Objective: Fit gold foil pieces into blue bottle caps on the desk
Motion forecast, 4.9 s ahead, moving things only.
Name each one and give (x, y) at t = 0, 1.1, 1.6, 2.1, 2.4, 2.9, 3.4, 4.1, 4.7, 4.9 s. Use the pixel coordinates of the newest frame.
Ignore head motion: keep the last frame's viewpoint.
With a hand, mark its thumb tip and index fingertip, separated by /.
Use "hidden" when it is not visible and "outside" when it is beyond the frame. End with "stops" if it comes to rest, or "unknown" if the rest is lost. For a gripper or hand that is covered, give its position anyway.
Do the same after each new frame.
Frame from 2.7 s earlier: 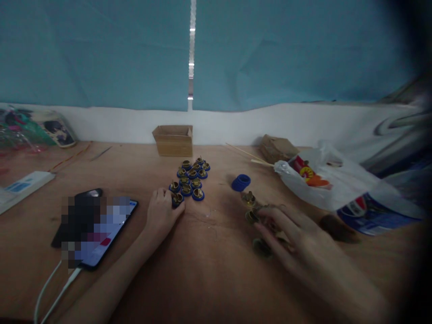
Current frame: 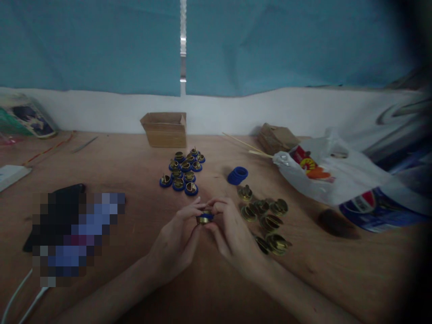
blue plastic ring: (205, 217) (203, 214) (202, 212) (205, 215) (203, 219) (204, 219) (201, 221) (194, 223) (196, 214) (197, 212)
gold foil cup piece: (205, 219) (203, 213) (203, 209) (205, 210) (204, 212) (203, 207) (211, 187) (194, 208) (201, 217) (201, 216)
left hand: (197, 227)/(202, 212) (197, 221)/(194, 213) (195, 221)/(192, 212) (197, 222)/(194, 214) (192, 222)/(193, 217) (195, 219)/(194, 216) (197, 213)/(193, 206) (189, 200)/(199, 210) (204, 222)/(205, 214) (202, 220)/(203, 212)
right hand: (210, 220)/(208, 215) (207, 220)/(204, 213) (206, 217)/(210, 207) (209, 218)/(211, 214) (204, 221)/(209, 221) (217, 197)/(209, 201) (220, 203)/(212, 189) (209, 237)/(194, 224) (210, 216)/(209, 220) (211, 216)/(205, 216)

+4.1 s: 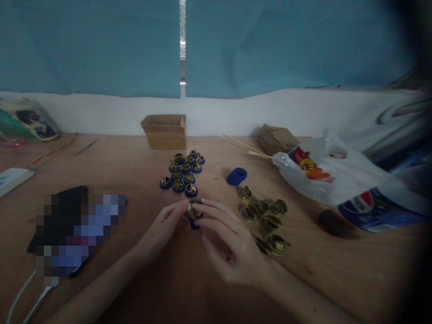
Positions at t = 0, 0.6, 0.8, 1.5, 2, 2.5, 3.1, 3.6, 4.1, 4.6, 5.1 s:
blue plastic ring: (194, 224) (196, 215) (197, 213) (199, 203) (200, 202) (201, 201) (233, 179) (238, 173) stops
gold foil cup piece: (194, 210) (202, 218) (201, 217) (202, 218) (178, 191) (190, 202) (190, 201) (192, 208) (198, 224) (299, 260) (307, 261)
left hand: (189, 201)/(200, 211) (204, 223)/(205, 216) (202, 221)/(203, 213) (197, 224)/(202, 211) (176, 194)/(180, 193) (185, 200)/(195, 200) (186, 198)/(192, 202) (193, 204)/(193, 205) (202, 232)/(206, 217) (188, 210)/(191, 199) (184, 199)/(183, 184)
right hand: (209, 238)/(194, 225) (210, 217)/(209, 221) (211, 217)/(205, 217) (205, 217)/(212, 233) (220, 200)/(223, 219) (209, 219)/(212, 220) (231, 186)/(231, 176) (236, 173)/(240, 164) (203, 234)/(200, 229) (296, 247)/(305, 259) (312, 229)/(308, 234)

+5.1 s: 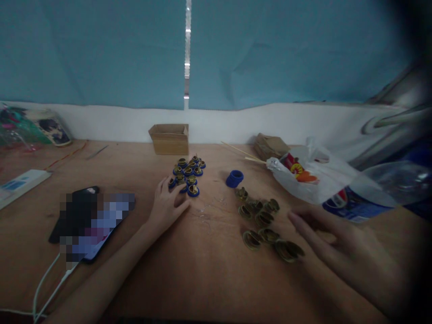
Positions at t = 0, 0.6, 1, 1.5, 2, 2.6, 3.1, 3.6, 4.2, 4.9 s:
blue plastic ring: (193, 193) (195, 203) (198, 201) (200, 204) (200, 201) (199, 201) (199, 202) (199, 204) (202, 209) (191, 200)
gold foil cup piece: (193, 189) (195, 200) (199, 201) (201, 210) (203, 208) (202, 207) (201, 208) (200, 202) (203, 204) (218, 190)
left hand: (187, 199)/(186, 185) (197, 206)/(193, 196) (198, 209)/(199, 194) (204, 220)/(204, 199) (203, 217)/(204, 199) (207, 222)/(203, 197) (206, 220)/(204, 198) (202, 215)/(203, 198) (198, 209)/(197, 206) (191, 195)/(190, 194)
right hand: (294, 218)/(292, 222) (214, 202)/(218, 210) (205, 204)/(208, 204) (205, 208)/(203, 204) (209, 207)/(206, 200) (209, 205)/(205, 199) (210, 206)/(206, 200) (207, 209)/(203, 209) (205, 199)/(211, 208) (216, 192)/(226, 198)

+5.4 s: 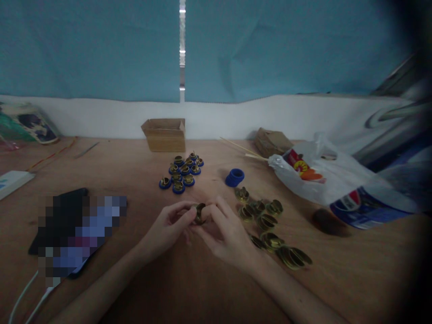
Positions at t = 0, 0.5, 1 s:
left hand: (198, 210)/(205, 211) (202, 219)/(205, 212) (194, 206)/(197, 205)
right hand: (197, 224)/(203, 226) (203, 220)/(214, 230) (211, 203)/(223, 218)

